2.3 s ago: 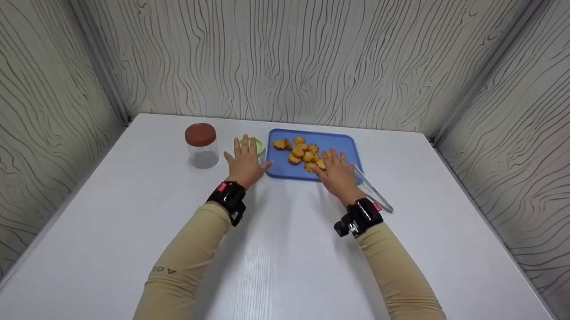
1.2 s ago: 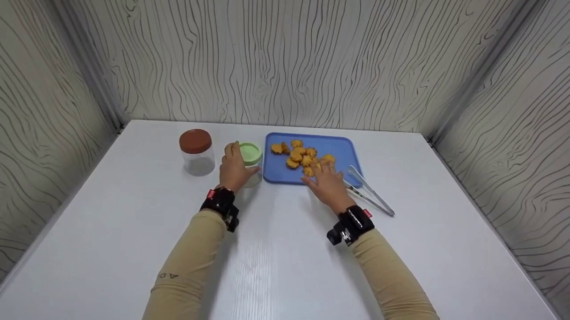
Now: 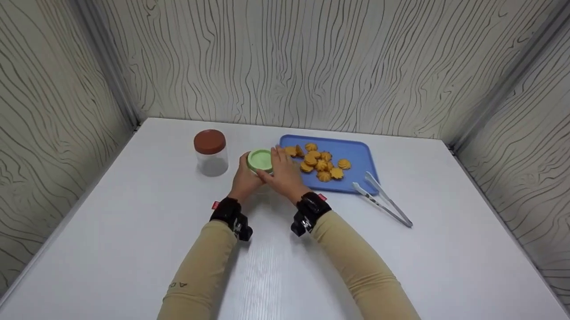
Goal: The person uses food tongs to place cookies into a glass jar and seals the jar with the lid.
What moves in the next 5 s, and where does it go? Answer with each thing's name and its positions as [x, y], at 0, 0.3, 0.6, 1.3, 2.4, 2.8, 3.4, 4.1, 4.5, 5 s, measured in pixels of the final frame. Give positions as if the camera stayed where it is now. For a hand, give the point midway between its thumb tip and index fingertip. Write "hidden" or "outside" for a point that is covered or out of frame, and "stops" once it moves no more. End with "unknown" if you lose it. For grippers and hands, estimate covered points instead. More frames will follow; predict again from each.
right hand: [271, 166] [261, 162] [261, 165] [260, 167] [251, 170] [256, 163] [255, 172] [256, 175] [259, 174] [257, 169]

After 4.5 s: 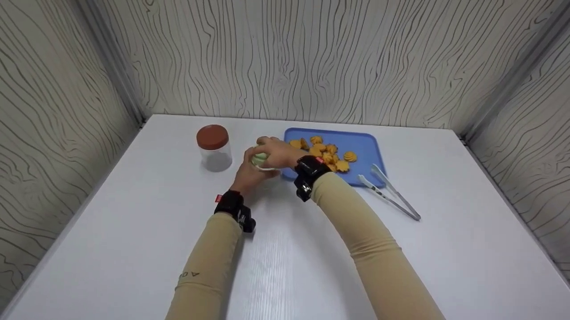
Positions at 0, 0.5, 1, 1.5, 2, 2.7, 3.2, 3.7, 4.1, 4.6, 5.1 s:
green jar lid: [261, 157] [262, 156] [296, 142] [350, 144] [375, 152] [396, 160] [409, 169] [410, 174] [410, 176] [409, 180] [410, 182]
right hand: [263, 169] [260, 164] [294, 147] [350, 150] [375, 158] [398, 166] [412, 174] [414, 180] [412, 182] [414, 187] [411, 183]

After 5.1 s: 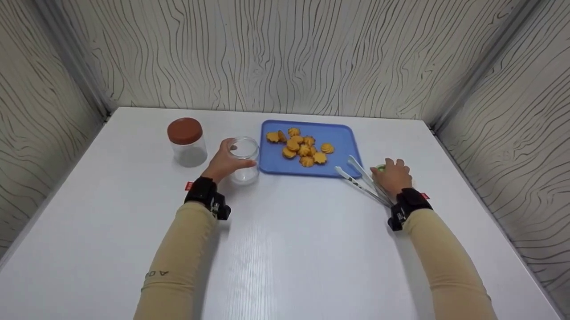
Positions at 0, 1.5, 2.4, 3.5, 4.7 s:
white food tongs: [367, 186] [360, 178] [349, 166] [341, 158] [331, 148]
golden flower-shaped cookie: [327, 148] [327, 148] [327, 148] [327, 148] [321, 136]
right hand: [385, 172] [373, 191] [363, 179] [353, 172] [345, 164]

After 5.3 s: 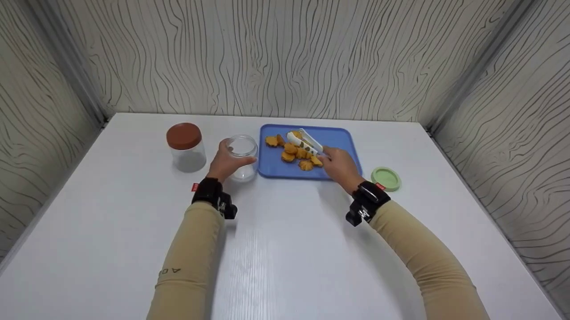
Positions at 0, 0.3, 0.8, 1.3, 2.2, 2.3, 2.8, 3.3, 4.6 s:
white food tongs: [311, 147] [304, 148] [292, 144] [278, 143] [261, 145] [259, 146] [271, 145] [288, 146] [303, 155]
golden flower-shaped cookie: [297, 135] [290, 134] [276, 132] [263, 132] [244, 134] [241, 136] [242, 167] stops
right hand: [327, 159] [320, 159] [308, 162] [298, 163] [278, 161] [277, 163] [288, 161] [304, 160] [317, 170]

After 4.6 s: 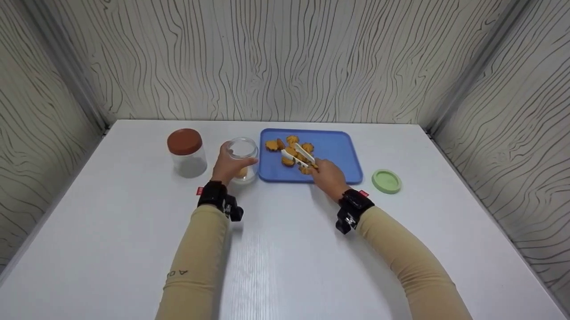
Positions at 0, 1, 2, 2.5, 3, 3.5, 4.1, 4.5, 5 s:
white food tongs: [304, 158] [304, 159] [301, 150] [289, 147] [279, 146] [270, 146] [275, 147] [283, 150] [293, 158]
golden flower-shaped cookie: [291, 152] [293, 150] [283, 138] [270, 132] [257, 131] [248, 132] hidden hidden hidden
right hand: [318, 173] [318, 176] [316, 166] [306, 163] [295, 162] [287, 162] [293, 162] [300, 167] [310, 175]

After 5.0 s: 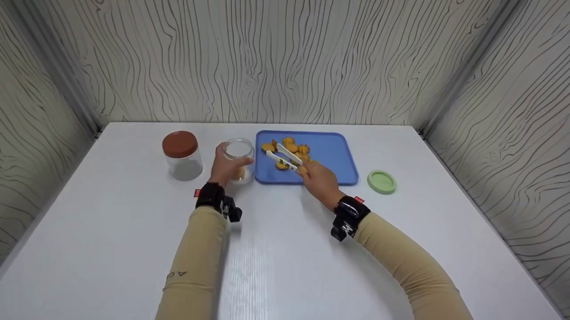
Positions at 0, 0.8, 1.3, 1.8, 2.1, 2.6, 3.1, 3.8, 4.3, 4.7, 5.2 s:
white food tongs: [289, 160] [295, 168] [299, 167] [297, 158] [293, 156] [288, 151] [278, 149] [262, 150] [285, 152] [306, 161] [307, 165]
golden flower-shaped cookie: [281, 165] [281, 165] [289, 158] [287, 148] [283, 147] [277, 141] [265, 139] [239, 155] hidden hidden hidden
right hand: [307, 176] [311, 181] [314, 182] [312, 176] [309, 174] [305, 168] [294, 166] [281, 164] [303, 168] [321, 176] [323, 179]

